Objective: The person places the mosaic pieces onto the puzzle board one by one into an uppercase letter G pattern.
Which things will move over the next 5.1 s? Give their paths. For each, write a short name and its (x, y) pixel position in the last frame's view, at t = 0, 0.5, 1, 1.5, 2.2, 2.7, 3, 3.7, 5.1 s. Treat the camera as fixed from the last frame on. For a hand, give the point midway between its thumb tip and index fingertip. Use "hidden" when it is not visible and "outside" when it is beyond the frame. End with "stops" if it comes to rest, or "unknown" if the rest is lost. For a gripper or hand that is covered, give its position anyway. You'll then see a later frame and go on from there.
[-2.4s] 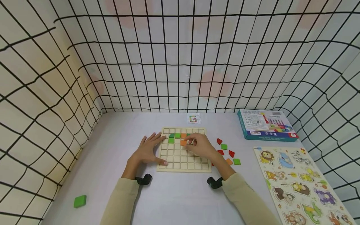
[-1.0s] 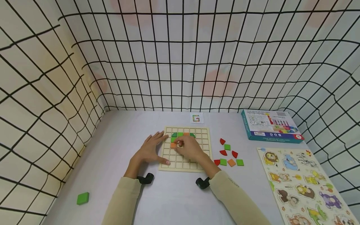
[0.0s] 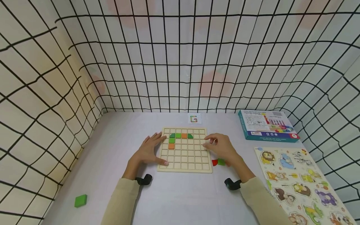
green square tile: (224, 147) (224, 147) (225, 147) (225, 146) (214, 142) (195, 143) (185, 145) (172, 151) (171, 152)
right hand: (206, 143) (224, 145) (229, 147) (229, 146) (217, 143) (198, 144) (189, 145) (176, 151) (184, 149)

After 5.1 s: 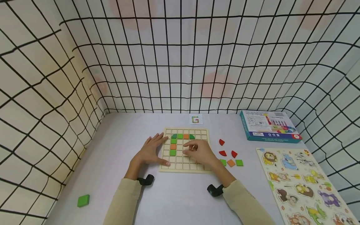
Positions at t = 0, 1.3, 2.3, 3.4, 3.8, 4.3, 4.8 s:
red quarter-circle tile: (223, 153) (222, 153) (220, 150) (188, 154) (178, 157) (173, 158) (173, 159)
right hand: (186, 149) (226, 153) (224, 151) (192, 157) (182, 159) (177, 159) (177, 159)

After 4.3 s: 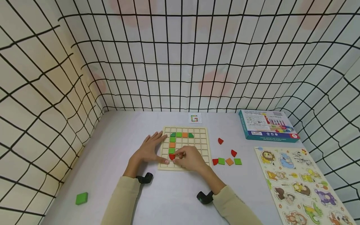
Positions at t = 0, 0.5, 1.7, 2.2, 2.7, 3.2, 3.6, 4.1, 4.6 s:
green square tile: (221, 161) (221, 161) hidden hidden (222, 161) (222, 160) (217, 155) (204, 152) (191, 154)
right hand: (176, 158) (176, 158) (198, 153) (220, 157) (222, 161) (222, 160) (218, 156) (205, 153) (190, 155)

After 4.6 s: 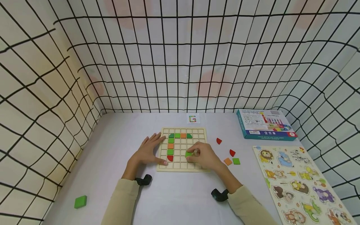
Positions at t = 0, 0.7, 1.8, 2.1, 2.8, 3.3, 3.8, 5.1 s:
green square tile: (189, 154) (177, 157) stops
orange square tile: (228, 161) (228, 161) (228, 161) (228, 161) (228, 161) (229, 161) (227, 161) (208, 151)
right hand: (189, 155) (178, 158) (186, 155) (195, 154) (224, 156) (230, 161) (230, 161) (212, 152)

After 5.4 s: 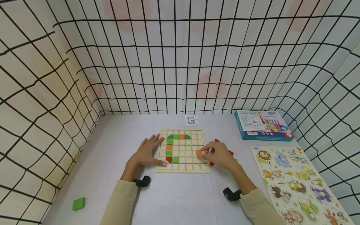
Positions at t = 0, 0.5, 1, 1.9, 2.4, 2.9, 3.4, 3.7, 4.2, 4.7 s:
orange square tile: (199, 153) (187, 158) (182, 159) stops
right hand: (202, 154) (190, 158) (186, 160) (194, 156) (213, 153) (222, 156) (216, 162) (215, 163) (215, 163) (215, 159)

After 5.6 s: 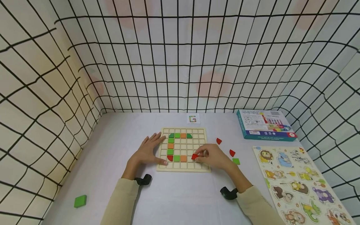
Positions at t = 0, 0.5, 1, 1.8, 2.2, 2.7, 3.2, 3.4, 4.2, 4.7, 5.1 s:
green square tile: (236, 161) (236, 161) (236, 161) (236, 161) (236, 161) (236, 161) (236, 160) (236, 161) (232, 156) (218, 151) (206, 151)
right hand: (197, 158) (194, 159) (193, 158) (193, 157) (207, 152) (228, 154) (237, 160) (238, 162) (235, 156) (222, 153) (209, 152)

